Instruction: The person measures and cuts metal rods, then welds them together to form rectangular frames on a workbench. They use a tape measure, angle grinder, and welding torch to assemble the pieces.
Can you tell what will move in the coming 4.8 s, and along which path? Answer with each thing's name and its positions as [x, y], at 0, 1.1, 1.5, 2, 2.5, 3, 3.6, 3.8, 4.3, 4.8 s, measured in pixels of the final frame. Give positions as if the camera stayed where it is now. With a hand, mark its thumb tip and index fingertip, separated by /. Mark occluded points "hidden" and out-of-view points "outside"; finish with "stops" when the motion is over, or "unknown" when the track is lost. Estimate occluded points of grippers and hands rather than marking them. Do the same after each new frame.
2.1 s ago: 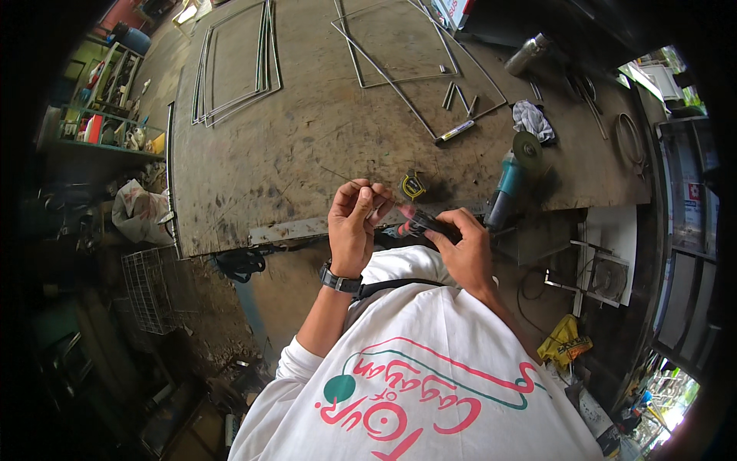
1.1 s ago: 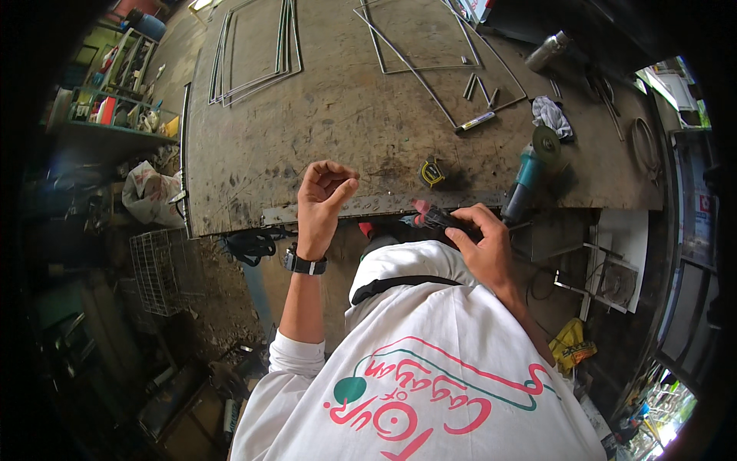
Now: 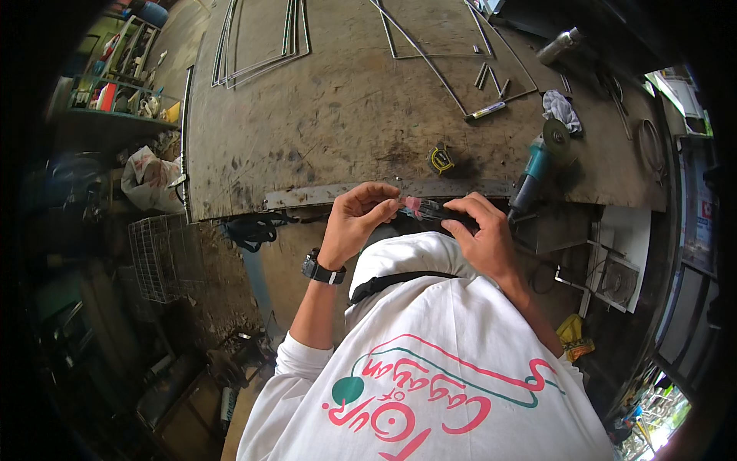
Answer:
red and black welding torch: [426, 210] [427, 211] [425, 214] [444, 206] [485, 154] [476, 151] stops
rectangular metal rod frame: [463, 58] [463, 58] [463, 58] [463, 58] [463, 58] [459, 40] [429, 6] [365, 17] [313, 109] [324, 129]
left hand: [393, 202]/[397, 192] [345, 200]/[348, 215] [389, 203]/[397, 196] [391, 208]/[398, 208] [351, 212]/[348, 211] [351, 293]/[347, 290] [268, 186]/[270, 185] [228, 124]/[234, 122] [224, 141]/[237, 148] [237, 139]/[238, 142]
right hand: [448, 222]/[451, 208] [445, 224]/[448, 222] [445, 224]/[453, 222] [472, 198]/[473, 222] [493, 129]/[501, 137] [439, 97]/[442, 92] [471, 1]/[480, 10] outside/[474, 8] [403, 36]/[411, 29] [438, 176]/[461, 155]

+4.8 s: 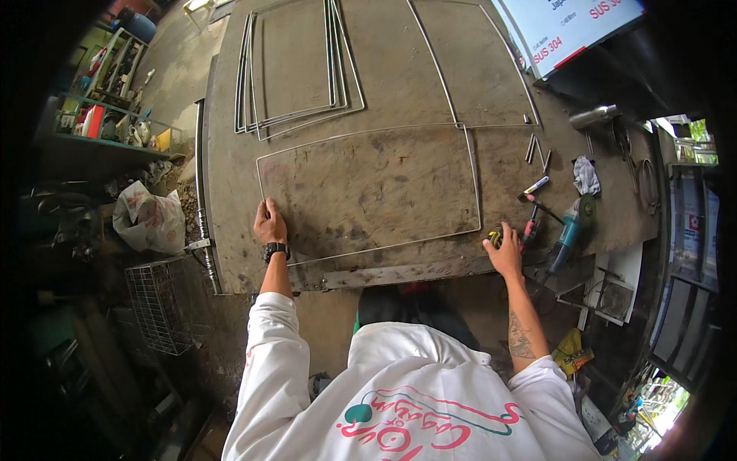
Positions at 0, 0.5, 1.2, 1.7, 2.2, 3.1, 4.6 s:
rectangular metal rod frame: [371, 191] [368, 205] [372, 233] [377, 206] [380, 216] stops
yellow and black tape measure: [495, 239] [483, 243] [506, 270] [507, 232] [416, 260] [414, 228] [520, 162]
left hand: [270, 199]/[267, 200] [262, 206]/[264, 207] [243, 205]/[250, 193] [270, 213]/[272, 207] [394, 260]/[396, 255] [391, 227]/[394, 213] [259, 183]/[258, 169]
right hand: [486, 243]/[505, 221] [489, 231]/[477, 229] [518, 256]/[502, 259] [515, 217]/[507, 215] [409, 268]/[406, 241] [406, 240]/[403, 220] [516, 176]/[517, 162]

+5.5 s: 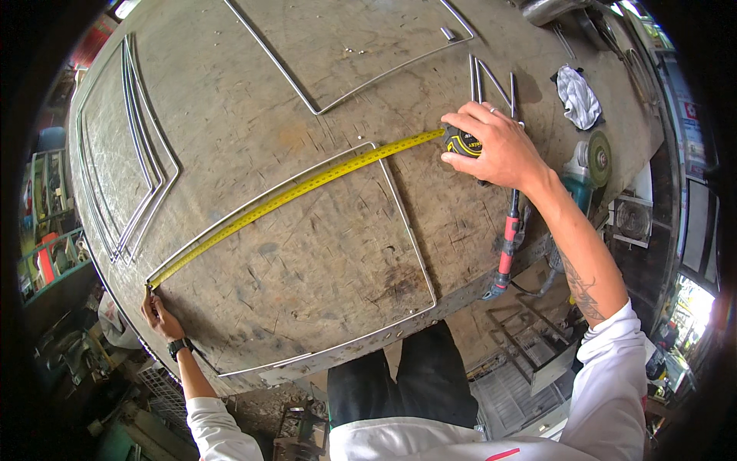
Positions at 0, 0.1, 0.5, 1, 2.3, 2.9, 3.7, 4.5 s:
yellow and black tape measure: [462, 142] [461, 142] [458, 144] [459, 146] [524, 185] [472, 260] [476, 276] [478, 275]
left hand: [155, 298]/[146, 287] [155, 298]/[147, 287] [156, 297]/[148, 286] [155, 296]/[147, 284] [195, 357]/[189, 346] [212, 361]/[205, 356] [207, 362]/[202, 356] [201, 360]/[196, 354]
right hand: [449, 156]/[449, 120] [448, 156]/[449, 121] [448, 152]/[452, 123] [446, 152]/[452, 121] [490, 235]/[482, 206] [484, 243]/[472, 211] [480, 247]/[479, 229] [472, 244]/[475, 226]

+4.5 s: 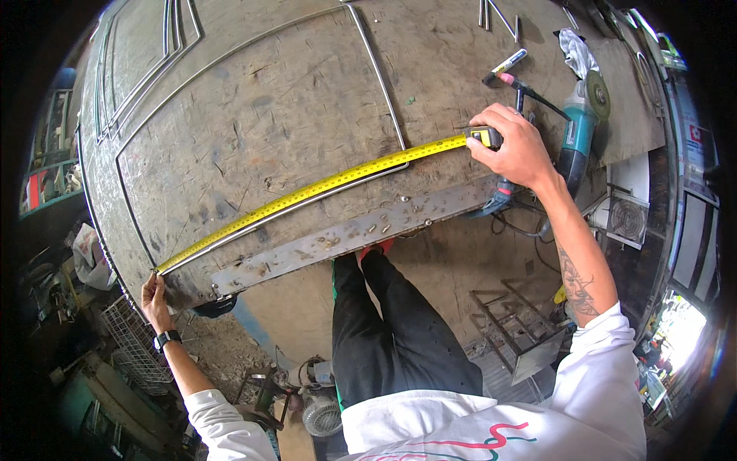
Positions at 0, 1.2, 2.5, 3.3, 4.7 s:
yellow and black tape measure: [485, 138] [483, 138] [325, 179] [439, 144] [498, 139]
left hand: [157, 278]/[154, 272] [163, 274]/[158, 269] [170, 271]/[170, 271] [229, 259]/[223, 249] [238, 245]/[237, 236]
right hand: [474, 142]/[478, 126] [459, 140]/[473, 107] [263, 233]/[255, 224] [262, 235]/[255, 227] [498, 150]/[493, 129]

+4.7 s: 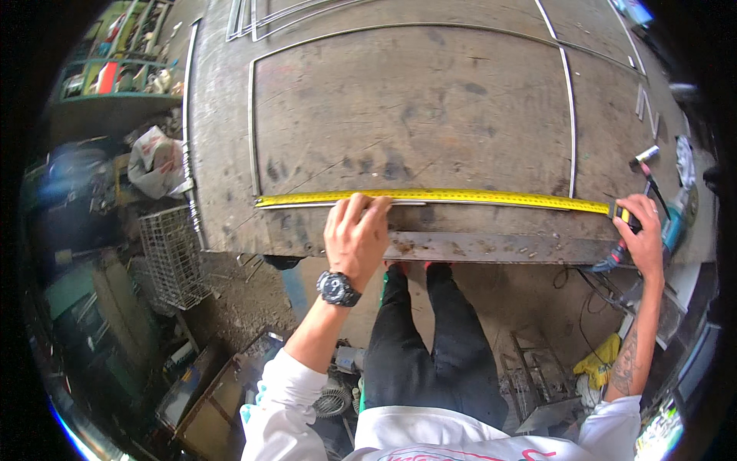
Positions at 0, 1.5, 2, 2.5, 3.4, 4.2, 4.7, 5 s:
rectangular metal rod frame: [415, 115] [463, 117] [462, 118] [459, 115] [460, 117] [437, 111] [458, 107] [454, 112]
yellow and black tape measure: [626, 216] [625, 217] [624, 217] [623, 215] [621, 209] [617, 199] [620, 172] [617, 163]
left hand: [380, 211]/[387, 201] [363, 204]/[364, 196] [359, 204]/[360, 196] [359, 204]/[357, 197] [361, 204]/[360, 196] [373, 204]/[376, 198] [368, 203]/[367, 196] [371, 204]/[369, 196]
right hand: [621, 224]/[624, 205] [613, 219]/[618, 203] [611, 221]/[617, 204] [612, 221]/[616, 203] [606, 206]/[613, 196] [618, 176]/[618, 186] [623, 138]/[619, 142] [673, 229]/[670, 233]

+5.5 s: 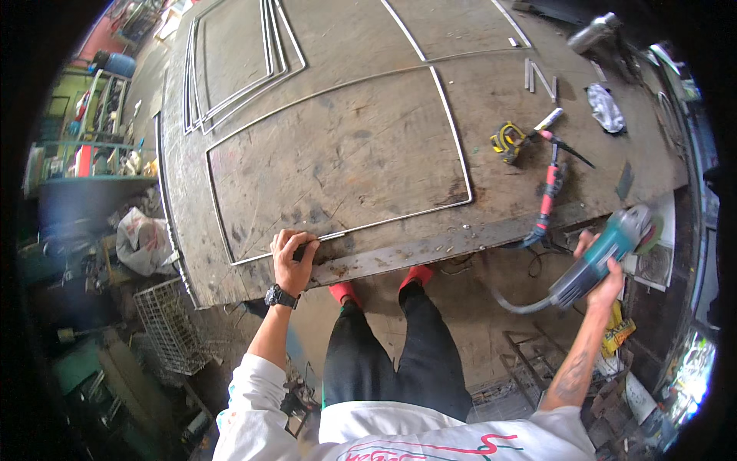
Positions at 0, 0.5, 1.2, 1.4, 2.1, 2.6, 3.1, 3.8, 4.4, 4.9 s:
rectangular metal rod frame: [340, 161] [328, 161] [324, 167] [323, 170] stops
teal angle grinder: [607, 254] [458, 406] [421, 375] [424, 345] [389, 291] [389, 288] [388, 285] [390, 279] stops
left hand: [315, 244]/[312, 239] [326, 227]/[323, 222] [331, 233]/[329, 226] [332, 235]/[330, 228] [332, 238]/[330, 231] [332, 238]/[330, 231] [332, 238]/[331, 232] [335, 237]/[333, 232] [335, 236]/[331, 221] [336, 237]/[333, 221]
right hand: [616, 255]/[595, 233] [501, 413]/[467, 359] [481, 385]/[438, 348] [475, 340]/[435, 319] [381, 282]/[409, 255] [379, 281]/[408, 250] [377, 278]/[407, 252] [379, 267]/[405, 242] stops

